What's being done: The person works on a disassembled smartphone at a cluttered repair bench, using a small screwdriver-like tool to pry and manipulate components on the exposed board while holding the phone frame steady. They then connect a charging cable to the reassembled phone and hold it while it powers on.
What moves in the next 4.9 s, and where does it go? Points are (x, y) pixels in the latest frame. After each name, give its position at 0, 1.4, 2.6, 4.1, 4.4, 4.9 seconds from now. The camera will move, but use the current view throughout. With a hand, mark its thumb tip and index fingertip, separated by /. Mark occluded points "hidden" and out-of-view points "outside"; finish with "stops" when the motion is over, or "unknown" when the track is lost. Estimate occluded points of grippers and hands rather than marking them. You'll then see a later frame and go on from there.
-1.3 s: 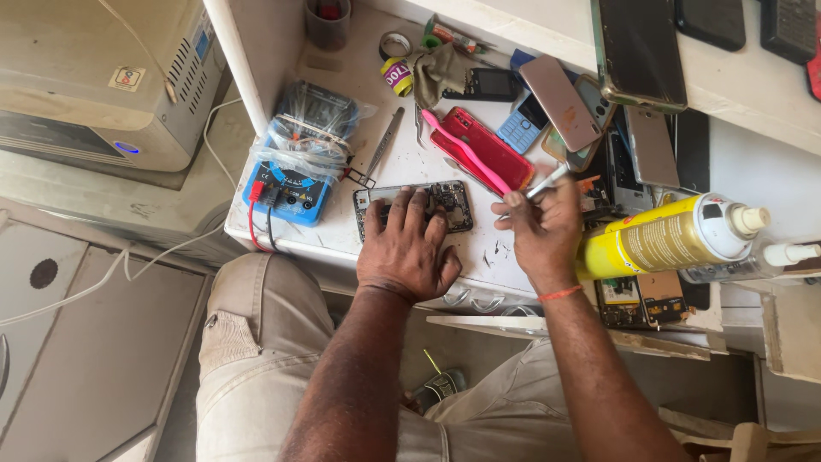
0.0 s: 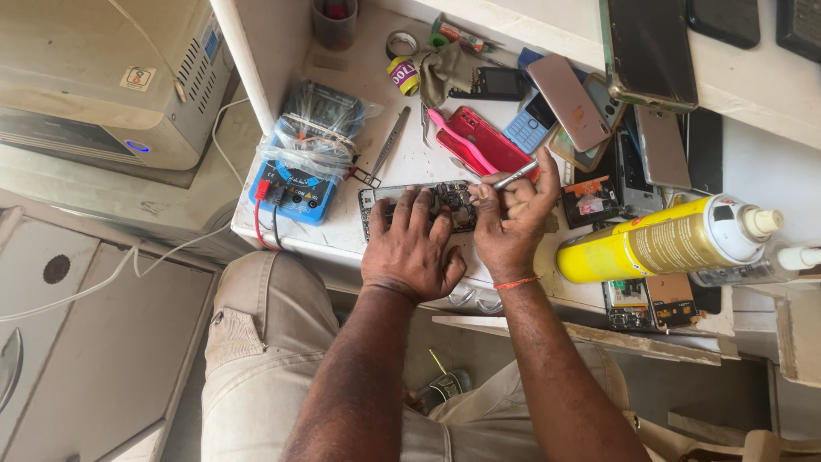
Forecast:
disassembled smartphone frame: (418, 209) (422, 209) (418, 209) (385, 159) (381, 212) (400, 212)
small silver screwdriver: (513, 177) (498, 185) (489, 177) (550, 220) (591, 185) (506, 280)
left hand: (455, 255)/(441, 209) (459, 256)/(444, 214) (454, 255)/(439, 213) (412, 142)/(401, 120) (411, 205)/(406, 179) (416, 204)/(435, 170)
right hand: (487, 187)/(541, 152) (482, 184)/(497, 173) (471, 184)/(489, 168) (538, 215)/(596, 184) (574, 180)/(617, 158) (490, 256)/(506, 254)

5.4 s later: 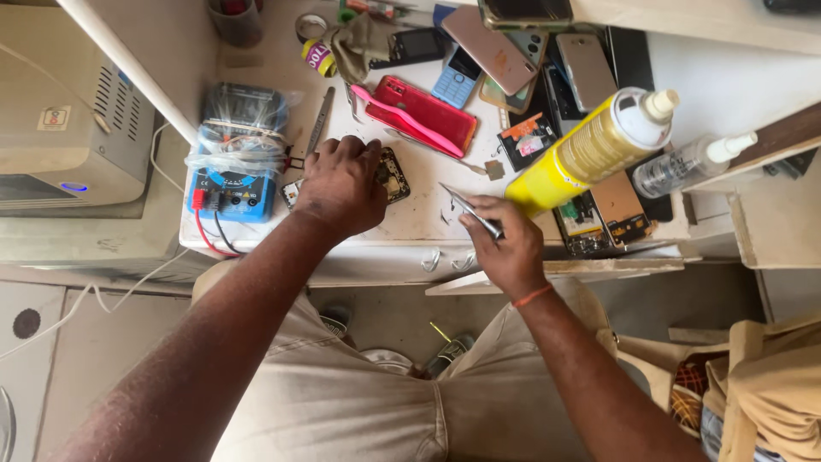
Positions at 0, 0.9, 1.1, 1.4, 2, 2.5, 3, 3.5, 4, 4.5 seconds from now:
disassembled smartphone frame: (351, 185) (359, 191) (362, 194) (363, 195) (359, 196) (360, 194) (358, 196) (359, 196) (363, 194) (362, 202)
small silver screwdriver: (475, 213) (448, 183) (460, 159) (445, 132) (418, 195) (418, 209) (412, 215) (416, 212) (437, 182) (428, 187)
left hand: (375, 187)/(377, 146) (371, 201)/(358, 167) (373, 207)/(360, 173) (380, 208)/(364, 172) (382, 211)/(366, 177) (375, 210)/(360, 177) (376, 214)/(361, 176) (376, 214)/(368, 175) (368, 204)/(368, 177) (356, 203)/(365, 184)
right hand: (463, 218)/(479, 214) (459, 205)/(456, 178) (443, 179)/(456, 157) (440, 153)/(453, 141) (419, 196)/(412, 181) (419, 210)/(405, 189) (422, 219)/(408, 199) (422, 215)/(412, 200) (429, 187)/(424, 172) (423, 188)/(421, 174)

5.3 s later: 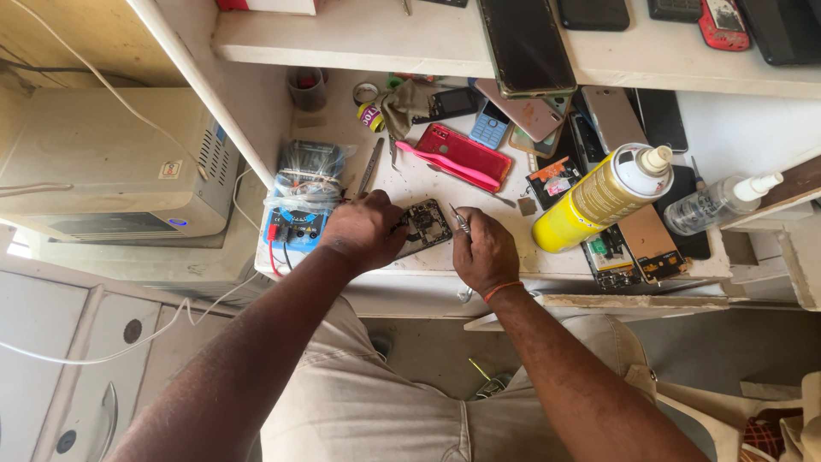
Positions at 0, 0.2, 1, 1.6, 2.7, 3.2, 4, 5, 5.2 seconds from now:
small silver screwdriver: (462, 222) (460, 224) (460, 220) (458, 198) (431, 213) stops
black phone battery with orange tab: (554, 182) (554, 182) (554, 182) (554, 182) hidden hidden (442, 240) (435, 283) (444, 288)
left hand: (404, 233)/(397, 219) (401, 229)/(393, 221) (403, 237)/(409, 216) (404, 279)/(391, 237) (412, 290)/(399, 240) (425, 288)/(403, 243) (431, 238)/(442, 241) (415, 249)/(419, 244) (418, 251)/(429, 250)
right hand: (459, 226)/(459, 214) (459, 226)/(459, 213) (457, 224)/(456, 212) (461, 213)/(460, 192) (530, 185)/(529, 167) (541, 173)/(533, 166) (465, 266)/(472, 263) (461, 289)/(426, 295) (456, 299)/(429, 299)

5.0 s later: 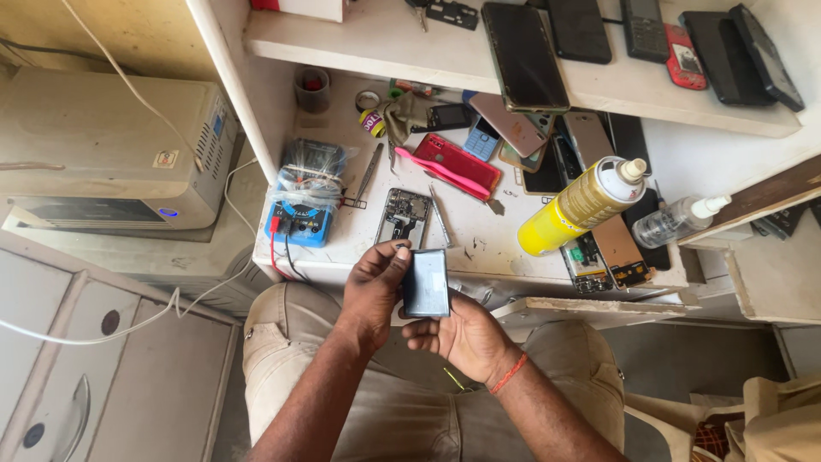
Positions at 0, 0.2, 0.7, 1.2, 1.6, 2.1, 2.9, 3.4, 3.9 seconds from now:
black phone battery with orange tab: (426, 284) (434, 288) (440, 264) (403, 241) (405, 239) (403, 239) (407, 245) stops
left hand: (406, 252)/(409, 247) (410, 253)/(419, 253) (359, 237)/(355, 228) (374, 253)/(373, 245) (390, 265)/(379, 247) (379, 257)/(376, 247) (390, 251)/(399, 219) (394, 257)/(404, 226) (396, 249)/(404, 226)
right hand: (449, 290)/(415, 297) (445, 300)/(418, 300) (454, 277)/(454, 280) (413, 253)/(413, 256) (413, 251)/(421, 262) (407, 254)/(427, 269) (438, 234)/(433, 224) (438, 242)/(427, 232) (434, 229)/(432, 229)

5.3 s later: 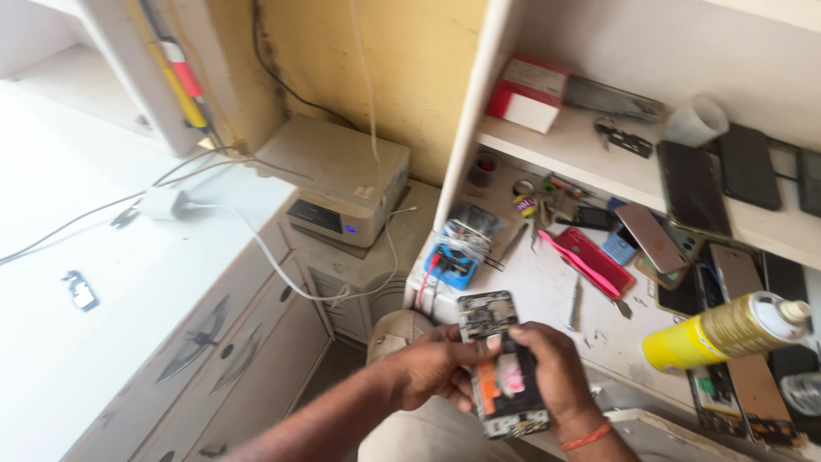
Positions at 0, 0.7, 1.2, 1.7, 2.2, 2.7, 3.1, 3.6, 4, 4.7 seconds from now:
disassembled smartphone frame: (503, 364) (242, 249) (246, 242) (188, 235) (202, 226) (202, 226) (211, 226) (216, 223) (209, 223) (207, 226)
black phone battery with orange tab: (505, 379) (247, 257) (250, 247) (198, 237) (206, 224) (210, 227) (217, 225) (221, 222) (215, 224) (213, 225)
beige braided charging cable: (369, 103) (379, 87) (425, 62) (371, 99) (352, 108) (357, 110) (353, 112) (387, 188) (373, 111) (354, 120)
left hand: (498, 350)/(497, 356) (251, 261)/(265, 259) (246, 246)/(265, 243) (199, 244)/(215, 232) (199, 225)/(211, 221) (203, 227)/(217, 223) (218, 229)/(229, 222) (223, 228)/(233, 222) (214, 227)/(227, 221) (215, 233)/(225, 228)
right hand: (521, 330)/(511, 340) (399, 196)/(403, 193) (398, 192)/(400, 191) (319, 242)/(328, 233) (281, 247)/(279, 231) (277, 258)/(277, 241) (280, 255)/(279, 242) (312, 239)/(312, 223) (309, 232)/(303, 231) (298, 242)/(296, 242)

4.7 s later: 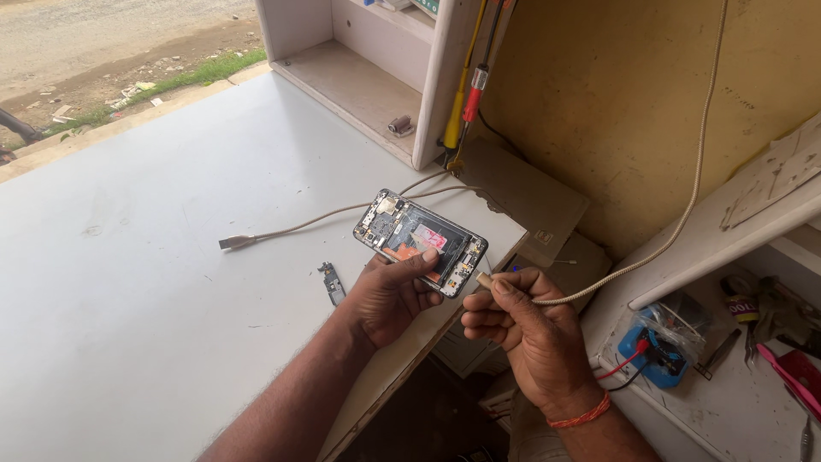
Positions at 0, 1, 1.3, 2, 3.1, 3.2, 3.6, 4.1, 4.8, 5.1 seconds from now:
beige braided charging cable: (691, 203) (684, 198) (693, 193) (733, 217) (719, 216) (712, 216) (704, 203) (701, 192) (716, 203) (710, 199)
left hand: (431, 254)/(432, 248) (438, 257)/(440, 248) (440, 262)/(440, 253) (440, 258)/(441, 252) (434, 261)/(438, 258) (429, 260)/(435, 257) (428, 260)/(436, 255) (441, 253)/(445, 250) (445, 261)/(449, 255) (450, 265)/(453, 257)
right hand: (507, 286)/(499, 283) (514, 286)/(502, 284) (513, 287)/(502, 289) (503, 305)/(502, 294) (502, 313)/(507, 295) (512, 304)/(514, 289) (510, 298)/(506, 288) (511, 283)/(506, 277) stops

